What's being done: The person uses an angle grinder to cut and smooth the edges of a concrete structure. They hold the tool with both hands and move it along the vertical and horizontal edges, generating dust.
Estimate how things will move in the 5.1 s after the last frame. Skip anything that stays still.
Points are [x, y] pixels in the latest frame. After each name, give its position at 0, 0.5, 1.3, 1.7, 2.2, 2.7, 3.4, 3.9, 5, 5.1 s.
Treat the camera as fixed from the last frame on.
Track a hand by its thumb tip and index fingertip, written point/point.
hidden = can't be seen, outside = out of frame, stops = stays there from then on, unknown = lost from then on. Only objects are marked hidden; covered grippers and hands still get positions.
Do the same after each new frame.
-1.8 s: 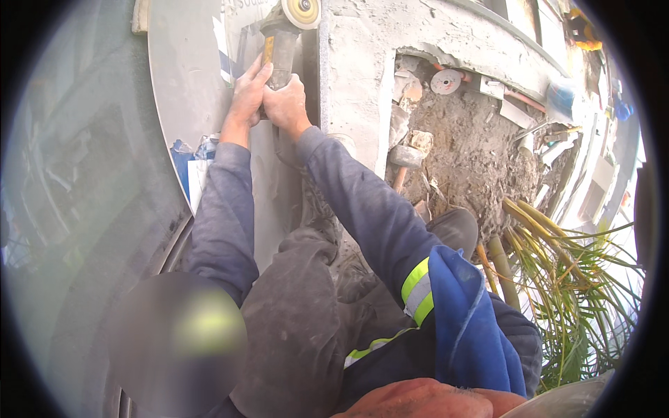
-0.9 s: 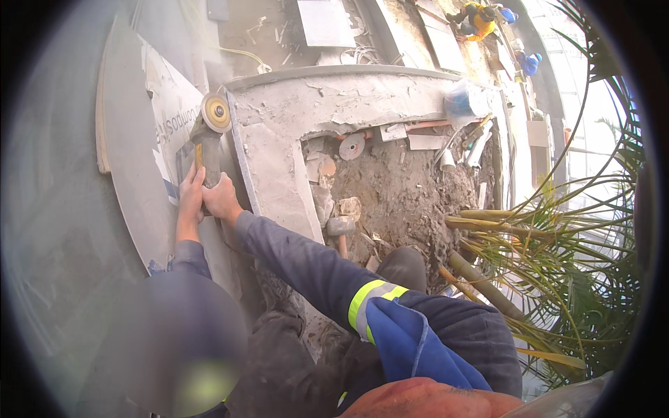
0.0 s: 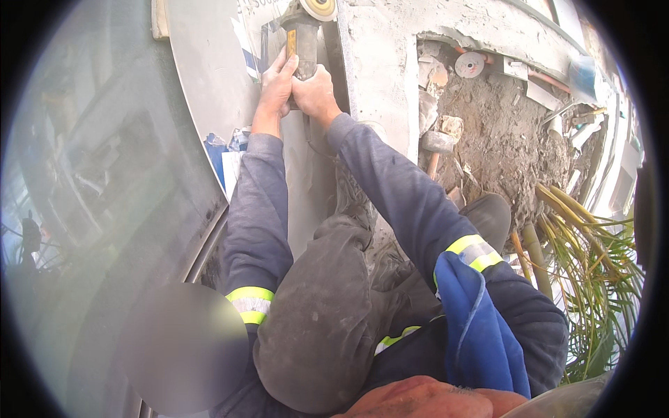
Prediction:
angle grinder with yellow disc: [303, 42] [305, 41] [307, 30] [306, 53] [306, 48] [308, 36] [307, 56] stops
left hand: [294, 57]/[292, 45] [296, 56]/[294, 44] [298, 44]/[296, 35] [297, 69]/[293, 57] [297, 64]/[295, 52] [297, 52]/[296, 42] [297, 72]/[295, 60] [297, 66]/[296, 55] [295, 67]/[293, 57] [297, 72]/[295, 60]
right hand: [284, 75]/[303, 74] [287, 74]/[307, 74] [289, 61]/[309, 62] [288, 86]/[308, 84] [288, 81]/[309, 80] [289, 70]/[309, 69] [288, 91]/[308, 88] [288, 84]/[308, 82] [285, 85]/[306, 84] [288, 90]/[309, 88]

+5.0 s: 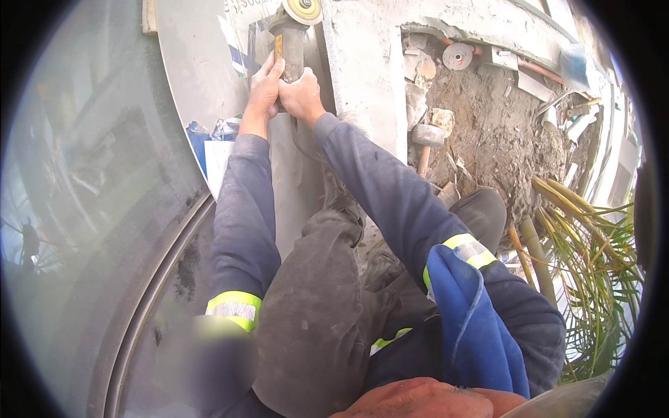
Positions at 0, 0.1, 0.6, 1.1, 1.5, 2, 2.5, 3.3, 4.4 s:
angle grinder with yellow disc: [291, 45] [293, 48] [296, 48] [295, 36] [295, 41] [293, 50] [294, 55] [295, 37] [295, 65]
left hand: [281, 59]/[280, 50] [284, 64]/[282, 54] [286, 66]/[285, 55] [286, 51]/[282, 44] [284, 56]/[283, 48] [284, 68]/[281, 56] [285, 74]/[284, 63] [286, 51]/[284, 43] [287, 83]/[283, 71]
right hand: [272, 77]/[293, 76] [275, 82]/[296, 80] [277, 83]/[300, 82] [275, 68]/[297, 68] [276, 75]/[297, 74] [276, 86]/[297, 85] [277, 92]/[298, 89] [274, 70]/[295, 70] [276, 100]/[295, 97]

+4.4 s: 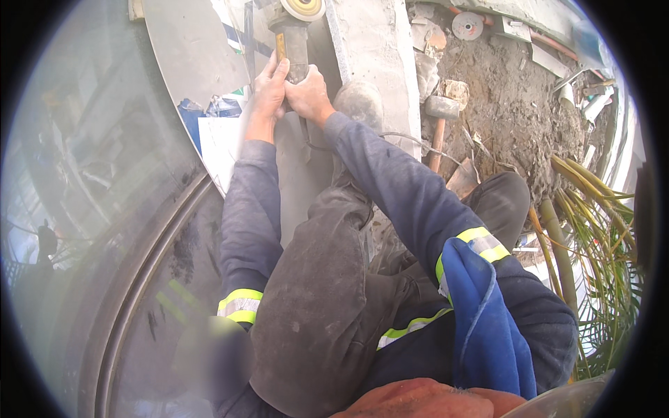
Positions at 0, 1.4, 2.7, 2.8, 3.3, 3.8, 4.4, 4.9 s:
angle grinder with yellow disc: [294, 42] [292, 30] [292, 31] [294, 28] [293, 38] [295, 52] [296, 44] [294, 31]
left hand: [286, 60]/[283, 49] [283, 47]/[279, 39] [285, 47]/[281, 40] [285, 44]/[282, 37] [286, 56]/[282, 47] [288, 73]/[281, 61] [289, 64]/[285, 53] [286, 47]/[283, 39]
right hand: [276, 77]/[297, 75] [272, 65]/[296, 63] [273, 66]/[298, 64] [273, 63]/[297, 60] [273, 74]/[296, 72] [277, 91]/[299, 87] [278, 81]/[301, 78] [275, 64]/[299, 63]

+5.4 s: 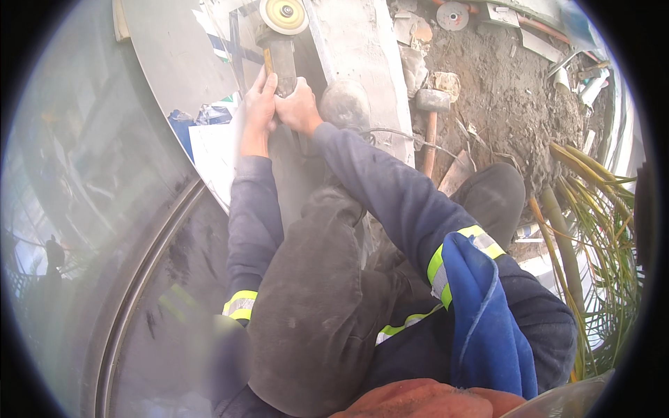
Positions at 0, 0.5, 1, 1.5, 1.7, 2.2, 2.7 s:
left hand: [273, 75]/[271, 64] [275, 80]/[272, 69] [273, 62]/[272, 53] [273, 77]/[272, 67] [275, 83]/[273, 72] [276, 77]/[274, 66] [274, 59]/[271, 51]
right hand: [265, 94]/[287, 88] [267, 98]/[290, 92] [264, 80]/[288, 76] [265, 94]/[288, 90] [266, 100]/[288, 95] [267, 94]/[289, 89] [263, 78]/[285, 75]

